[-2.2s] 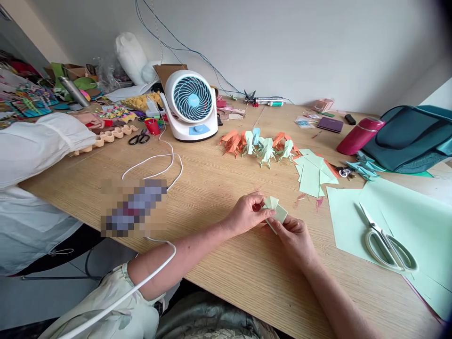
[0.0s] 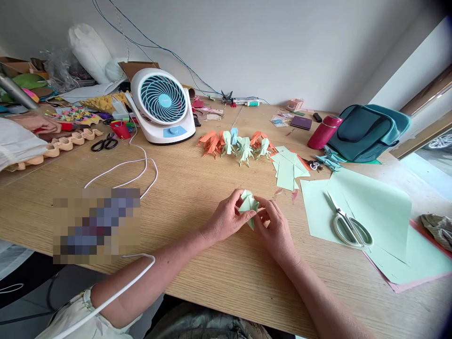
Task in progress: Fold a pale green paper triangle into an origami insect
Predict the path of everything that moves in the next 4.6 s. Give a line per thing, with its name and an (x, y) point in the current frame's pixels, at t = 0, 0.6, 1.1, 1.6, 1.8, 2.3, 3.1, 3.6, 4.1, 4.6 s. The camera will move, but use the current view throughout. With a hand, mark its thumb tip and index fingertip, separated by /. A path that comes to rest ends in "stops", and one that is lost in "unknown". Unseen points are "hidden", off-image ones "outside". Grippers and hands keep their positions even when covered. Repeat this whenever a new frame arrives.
pale green folded origami paper: (249, 204) (253, 210) (248, 213) (249, 219) (247, 216) (248, 218) (247, 221) (249, 229) (249, 229) (253, 214)
left hand: (254, 212)/(251, 199) (247, 210)/(253, 186) (241, 207)/(251, 193) (251, 206)/(250, 204) (252, 204)/(247, 202) (256, 211)/(249, 207) (252, 216)/(248, 216) (248, 217)/(245, 219) (248, 219)/(253, 215) (255, 212)/(245, 180)
right hand: (256, 213)/(254, 200) (264, 204)/(258, 200) (259, 206)/(253, 206) (256, 211)/(245, 212) (255, 213)/(250, 224) (253, 219)/(253, 226) (254, 221)/(254, 232) (260, 213)/(260, 215) (258, 212)/(260, 217) (270, 206)/(272, 208)

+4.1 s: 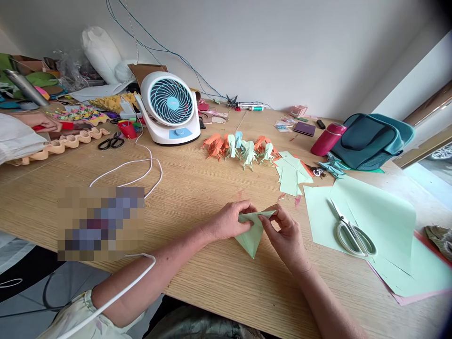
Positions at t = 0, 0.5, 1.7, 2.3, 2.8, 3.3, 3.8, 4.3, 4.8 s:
pale green folded origami paper: (253, 233) (257, 218) (252, 216) (250, 215) (250, 217) (249, 219) (251, 222) (256, 215) (256, 215)
left hand: (252, 223)/(257, 219) (259, 216)/(249, 183) (259, 210)/(253, 212) (260, 213)/(253, 212) (260, 216)/(255, 213) (255, 222)/(255, 214) (263, 223)/(260, 213) (264, 233)/(257, 197) (266, 229)/(258, 196)
right hand: (262, 216)/(264, 221) (274, 210)/(276, 213) (265, 217)/(269, 204) (263, 224)/(262, 210) (268, 224)/(260, 222) (265, 226)/(261, 226) (268, 222)/(265, 216) (270, 221)/(268, 212) (275, 212)/(274, 208)

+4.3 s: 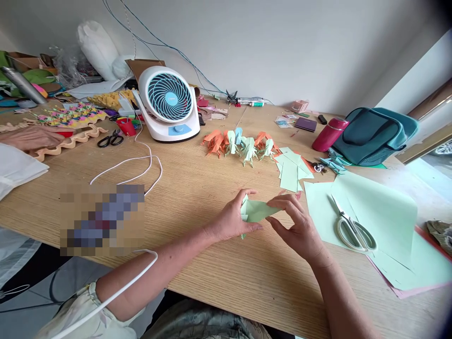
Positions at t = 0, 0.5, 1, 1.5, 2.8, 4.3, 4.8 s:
pale green folded origami paper: (256, 211) (256, 211) (248, 229) (246, 239) (245, 236) (248, 242) (251, 222)
left hand: (264, 229)/(256, 194) (266, 224)/(258, 193) (260, 215)/(266, 218) (257, 233)/(258, 232) (258, 226)/(256, 232) (269, 229)/(265, 236) (262, 212)/(262, 214)
right hand: (270, 216)/(267, 208) (275, 208)/(274, 204) (272, 216)/(265, 209) (267, 222)/(257, 211) (276, 216)/(267, 212) (271, 221)/(266, 221) (265, 211)/(262, 208)

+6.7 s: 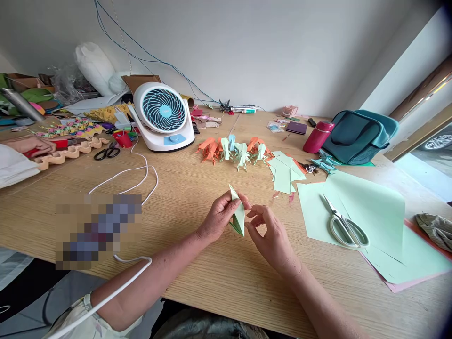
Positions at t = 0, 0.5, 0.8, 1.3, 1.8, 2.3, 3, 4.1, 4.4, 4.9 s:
pale green folded origami paper: (238, 213) (242, 216) (244, 220) (249, 216) (248, 215) (251, 222) (257, 201) (251, 206) stops
left hand: (243, 199)/(249, 203) (250, 209)/(257, 208) (255, 215)/(256, 209) (250, 214)/(258, 215) (254, 223)/(261, 211) (244, 214)/(264, 210) (246, 217)/(250, 185) (253, 218)/(254, 222) (257, 221)/(252, 222) (258, 222)/(255, 216)
right hand: (249, 222)/(250, 212) (251, 224)/(247, 220) (253, 221)/(249, 221) (259, 216)/(257, 220) (259, 217)/(258, 219) (257, 211)/(250, 221) (259, 208)/(261, 214) (258, 209)/(257, 219) (256, 210)/(257, 216) (255, 210)/(259, 214)

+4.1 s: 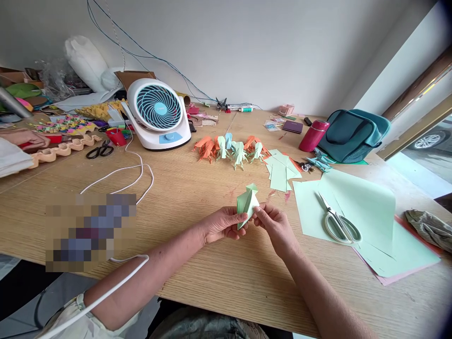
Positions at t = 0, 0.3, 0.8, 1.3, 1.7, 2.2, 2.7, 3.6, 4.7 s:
pale green folded origami paper: (247, 204) (248, 203) (248, 201) (250, 199) (247, 201) (247, 201) (242, 208) (245, 214) (245, 216)
left hand: (250, 216)/(250, 221) (253, 219)/(248, 221) (254, 220)/(251, 214) (254, 219)/(249, 218) (255, 220)/(250, 221) (237, 194)/(232, 183) (243, 204)/(243, 204) (246, 213)/(247, 217) (246, 213)/(246, 216)
right hand: (254, 207)/(253, 217) (252, 208)/(253, 214) (252, 208)/(255, 212) (250, 209)/(253, 217) (248, 212)/(251, 218) (253, 212)/(254, 217) stops

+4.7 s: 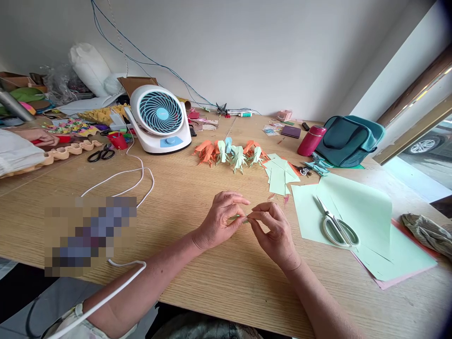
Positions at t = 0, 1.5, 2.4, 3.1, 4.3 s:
right hand: (252, 219)/(248, 219) (255, 216)/(259, 213) (254, 217)/(253, 219) stops

